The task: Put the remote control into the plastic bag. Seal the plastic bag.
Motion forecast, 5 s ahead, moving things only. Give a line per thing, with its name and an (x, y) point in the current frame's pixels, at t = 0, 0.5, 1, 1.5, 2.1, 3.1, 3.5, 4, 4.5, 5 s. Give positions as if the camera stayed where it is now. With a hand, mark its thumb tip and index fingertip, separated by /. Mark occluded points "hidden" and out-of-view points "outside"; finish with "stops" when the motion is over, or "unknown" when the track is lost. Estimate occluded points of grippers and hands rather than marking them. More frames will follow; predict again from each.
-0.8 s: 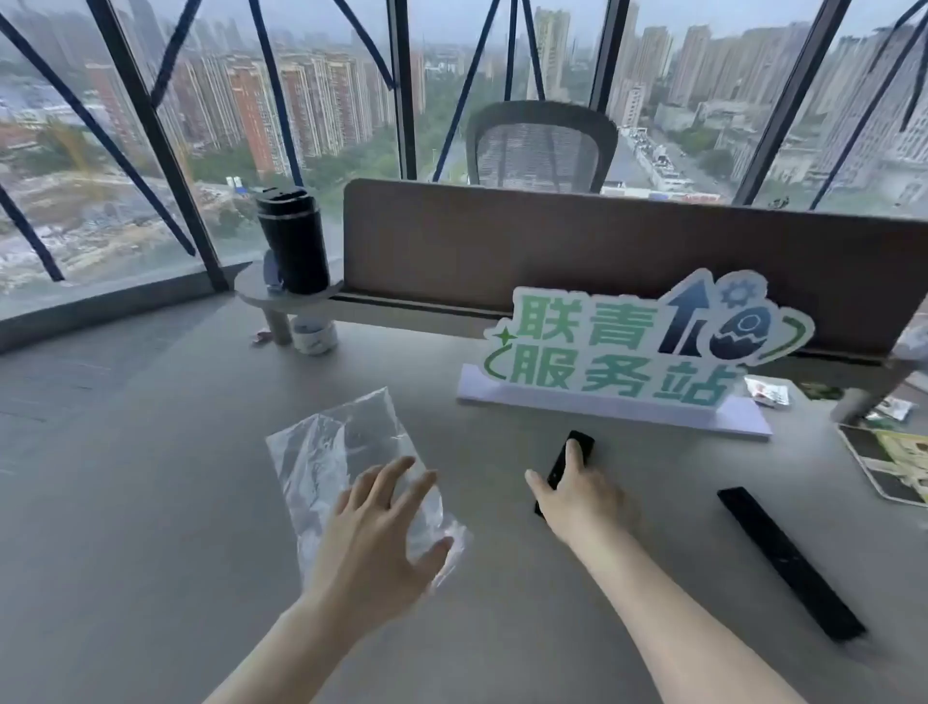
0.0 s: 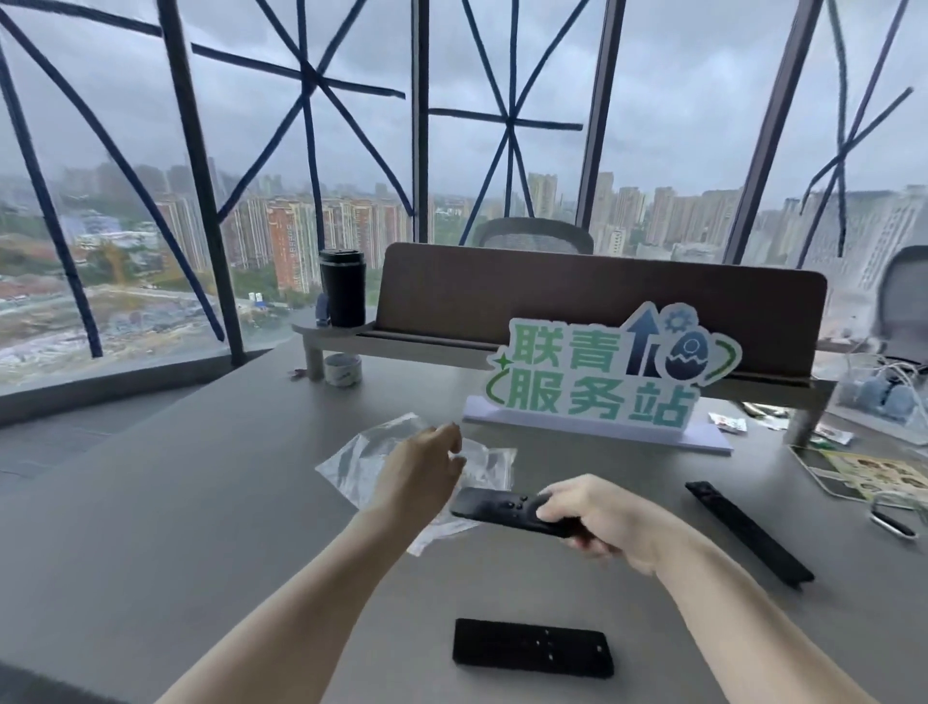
clear plastic zip bag: (406, 476) (415, 508) (430, 506) (536, 515) (531, 517) (508, 533) (525, 510) (569, 517) (623, 542) (647, 537)
short black remote with round pad: (518, 511) (441, 537) (441, 537) (441, 537) (441, 537) (441, 537) (494, 556) (589, 591) (647, 636) (657, 631)
flat black remote with small buttons: (532, 647) (532, 647) (600, 633) (637, 549) (637, 549) (637, 549) (613, 576) (575, 620) (635, 661) (680, 669)
long black remote: (748, 533) (748, 533) (748, 533) (748, 533) (744, 528) (553, 546) (535, 556) (504, 574) (551, 604) (573, 587)
left hand: (460, 455)/(453, 450) (439, 481)/(439, 479) (480, 485)/(486, 487) (621, 455)/(625, 462) (563, 479)/(568, 489) (545, 517)/(546, 506) (453, 515)/(475, 503) (499, 360)/(498, 357) (516, 387)/(515, 396) (596, 377)/(596, 383)
right hand: (543, 519)/(534, 532) (541, 603)/(546, 590) (598, 605)/(618, 624) (643, 511)/(632, 524) (752, 556)/(768, 559) (573, 530)/(577, 513) (610, 504)/(606, 506) (664, 358)/(666, 383) (735, 385)/(743, 411) (608, 386)/(612, 392)

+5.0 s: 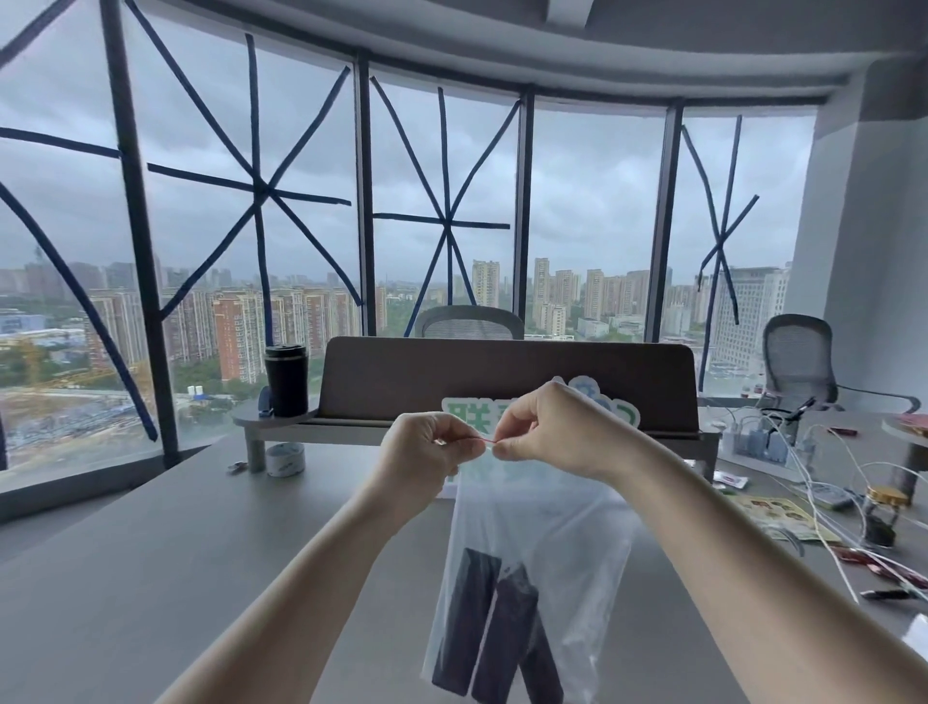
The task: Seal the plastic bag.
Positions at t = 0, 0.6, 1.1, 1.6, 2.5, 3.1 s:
clear plastic zip bag: (529, 573) (507, 569) (451, 536) (334, 542) (303, 537) (342, 423)
short black remote with round pad: (538, 653) (509, 625) (462, 593) (349, 591) (338, 479) (333, 432)
flat black remote with small buttons: (503, 643) (489, 636) (460, 611) (343, 608) (336, 490) (334, 441)
long black remote: (465, 621) (448, 613) (426, 592) (314, 597) (331, 493) (338, 446)
left hand: (484, 444)/(483, 448) (473, 428)/(472, 435) (393, 413)/(395, 420) (263, 412)/(268, 417) (317, 410)/(316, 420) (287, 377)/(287, 378)
right hand: (492, 450)/(496, 455) (485, 435)/(501, 451) (522, 440)/(527, 460) (568, 432)/(567, 448) (326, 499)/(362, 517) (379, 382)/(370, 380)

